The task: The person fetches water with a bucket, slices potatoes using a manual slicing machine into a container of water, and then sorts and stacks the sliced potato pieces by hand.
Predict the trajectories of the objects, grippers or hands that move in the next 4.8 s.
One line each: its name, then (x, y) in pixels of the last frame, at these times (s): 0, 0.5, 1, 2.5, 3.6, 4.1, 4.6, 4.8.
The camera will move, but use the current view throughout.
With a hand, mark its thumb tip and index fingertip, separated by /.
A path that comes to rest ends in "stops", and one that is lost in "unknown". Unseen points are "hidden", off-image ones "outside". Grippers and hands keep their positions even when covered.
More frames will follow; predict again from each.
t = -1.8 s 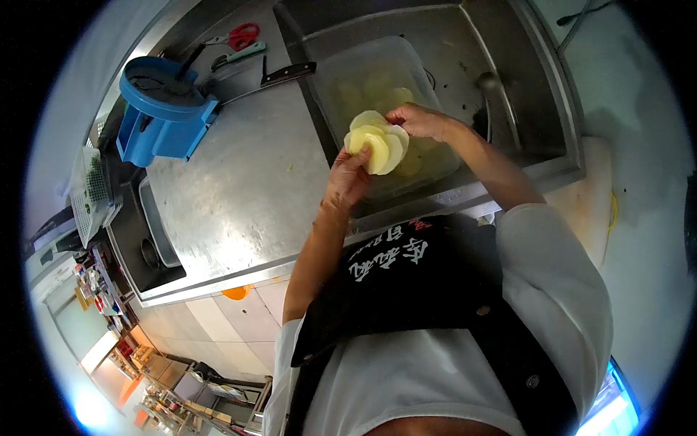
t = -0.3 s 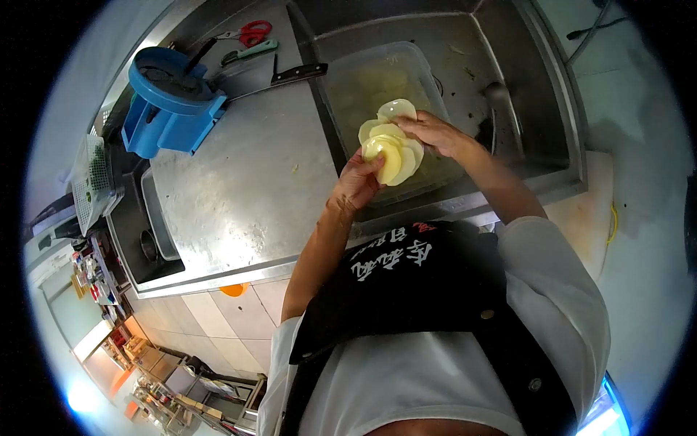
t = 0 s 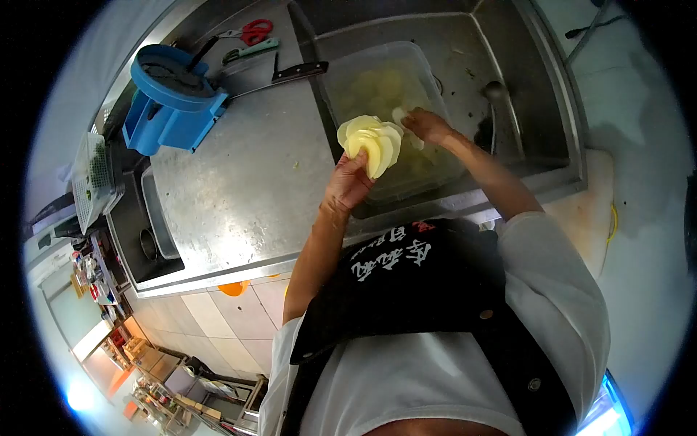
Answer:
stack of potato slices: (370, 144) (378, 148) (373, 152) (381, 153) (382, 146) (376, 157) (381, 160) (382, 160)
left hand: (365, 151)/(368, 138) (370, 151)/(375, 140) (363, 152)/(370, 145) (371, 154)/(377, 142) (373, 144)/(376, 133) (366, 158)/(374, 150) stops
right hand: (403, 125)/(406, 129) (391, 148)/(375, 119) (379, 89)/(388, 82) (388, 106)/(377, 110) (393, 118)/(387, 113) (394, 135)/(383, 113) (378, 124)/(375, 111) (367, 155)/(364, 150)

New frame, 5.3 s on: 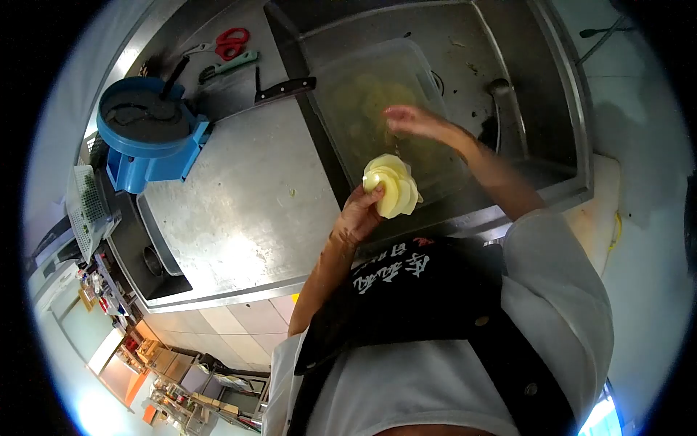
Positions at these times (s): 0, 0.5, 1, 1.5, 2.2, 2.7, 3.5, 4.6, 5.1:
stack of potato slices: (391, 185) (382, 190) (396, 181) (324, 211) hidden hidden hidden hidden hidden
stack of potato slices: hidden hidden hidden hidden hidden hidden (382, 159) (386, 176) (379, 189)
left hand: (381, 186)/(390, 174) (369, 191)/(380, 178) (382, 187)/(392, 174) (302, 224)/(315, 194) (157, 250)/(161, 238) (305, 173)/(315, 163) (364, 183)/(364, 174) (381, 174)/(382, 165) (374, 190)/(374, 178)
right hand: (394, 124)/(387, 116) (389, 106)/(386, 104) (410, 161)/(395, 144) (393, 143)/(384, 126) (441, 137)/(439, 130) (382, 116)/(396, 106) (382, 153)/(375, 145) (361, 150)/(355, 133) (404, 140)/(381, 137)

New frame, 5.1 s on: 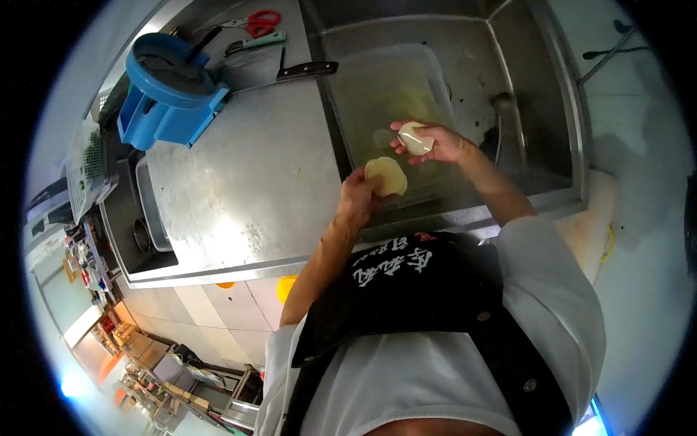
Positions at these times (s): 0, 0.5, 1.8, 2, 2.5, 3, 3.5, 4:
stack of potato slices: (386, 177) (382, 167) (390, 174) (387, 173) (378, 164) (380, 172) (389, 174) (391, 181)
left hand: (381, 176)/(382, 167) (375, 170)/(377, 162) (387, 170)/(382, 164) (379, 166)/(377, 165) (368, 162)/(370, 154) (376, 172)/(376, 164) (384, 168)/(385, 163) (389, 176)/(389, 170)
right hand: (416, 131)/(394, 128) (384, 176)/(375, 141) (396, 150)/(394, 146) (399, 144)/(399, 145) (420, 132)/(416, 132) (416, 145)/(411, 142) (387, 150)/(384, 150) (393, 136)/(397, 133)

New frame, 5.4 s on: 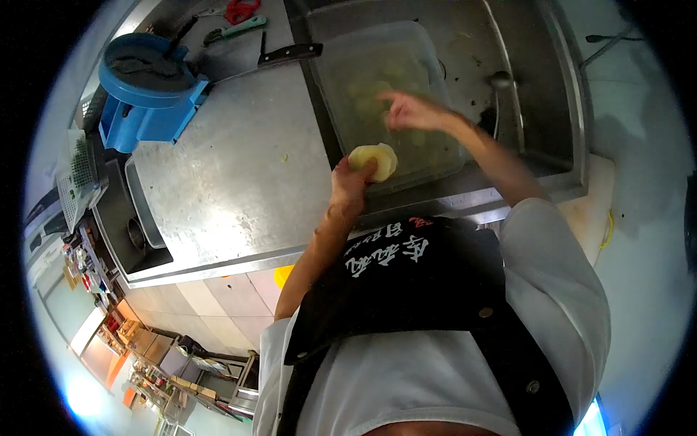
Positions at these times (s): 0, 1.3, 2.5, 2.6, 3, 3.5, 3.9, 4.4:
right hand: (391, 124)/(382, 102) (391, 169)/(380, 147) (385, 128)/(378, 125) (390, 142)/(384, 141) (384, 108)/(382, 99) (359, 128)/(351, 129) (389, 118)/(383, 116) (395, 134)/(388, 127)

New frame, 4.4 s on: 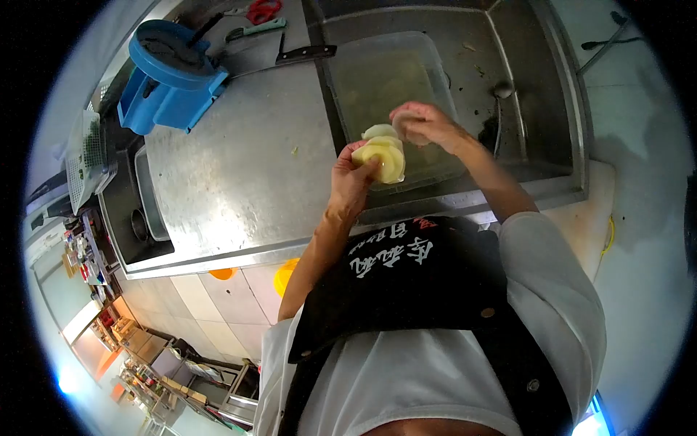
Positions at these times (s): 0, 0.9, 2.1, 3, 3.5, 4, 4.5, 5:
stack of potato slices: (380, 157) (387, 163) (392, 169) (394, 169) (393, 163) (387, 155) (378, 142) (379, 133)
left hand: (377, 157)/(371, 145) (389, 161)/(384, 145) (385, 164)/(383, 156) (389, 168)/(387, 153) (386, 162)/(384, 149) (380, 153)/(380, 139) (368, 142)/(373, 132) (367, 132)/(373, 124)
right hand: (401, 128)/(395, 122) (414, 114)/(416, 113) (400, 110)/(405, 95) (407, 120)/(395, 119) (404, 151)/(390, 144) (403, 75)/(402, 61) (408, 91)/(406, 84) (396, 100)/(387, 96)

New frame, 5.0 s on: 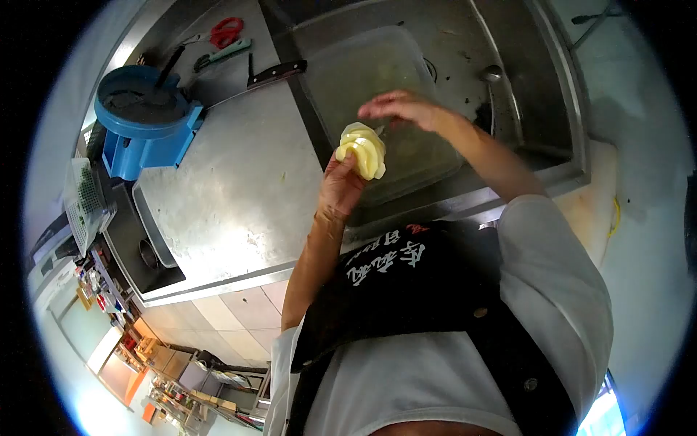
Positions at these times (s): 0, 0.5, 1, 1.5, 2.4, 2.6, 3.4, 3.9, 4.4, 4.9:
stack of potato slices: (362, 150) (334, 170) (342, 181) (368, 174) (368, 179) (369, 180) (365, 173) stops
left hand: (349, 153)/(355, 141) (319, 177)/(327, 160) (331, 187)/(337, 167) (357, 177)/(354, 163) (356, 178)/(359, 162) (357, 177)/(361, 162) (351, 172)/(360, 157) stops
right hand: (376, 111)/(366, 107) (392, 152)/(391, 142) (390, 146)/(385, 147) (376, 137)/(372, 139) (394, 120)/(375, 131) (391, 127)/(371, 140) (378, 142)/(358, 136) (393, 102)/(379, 76) (392, 119)/(389, 120) (380, 145)/(378, 145)

